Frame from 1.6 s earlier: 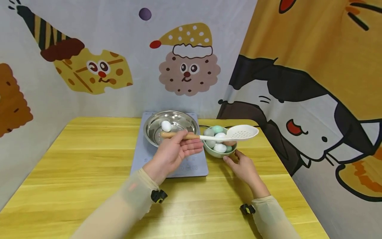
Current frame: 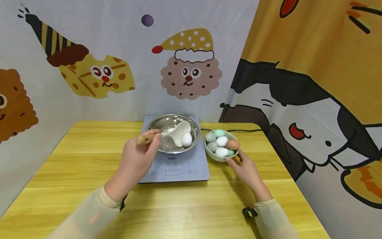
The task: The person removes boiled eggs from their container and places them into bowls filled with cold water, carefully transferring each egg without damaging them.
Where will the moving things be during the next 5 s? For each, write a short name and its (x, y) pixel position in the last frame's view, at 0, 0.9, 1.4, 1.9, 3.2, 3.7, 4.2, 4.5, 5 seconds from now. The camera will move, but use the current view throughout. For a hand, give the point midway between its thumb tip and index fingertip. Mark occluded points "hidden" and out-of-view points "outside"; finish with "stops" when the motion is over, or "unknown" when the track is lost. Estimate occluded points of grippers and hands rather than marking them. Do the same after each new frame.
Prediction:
white slotted spoon with wooden handle: (164, 135) (149, 134) (170, 124) (196, 116) (200, 118) (200, 115) (195, 110) (147, 106) (83, 147)
white egg: (187, 139) (189, 135) (208, 128) (228, 128) (222, 132) (230, 135) stops
left hand: (160, 134) (132, 127) (156, 115) (182, 106) (194, 108) (196, 109) (187, 102) (129, 104) (63, 153)

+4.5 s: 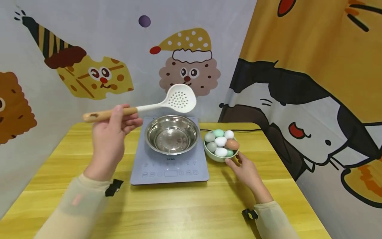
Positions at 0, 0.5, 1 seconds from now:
white slotted spoon with wooden handle: (145, 108) (81, 149) hidden
left hand: (126, 106) (61, 156) unknown

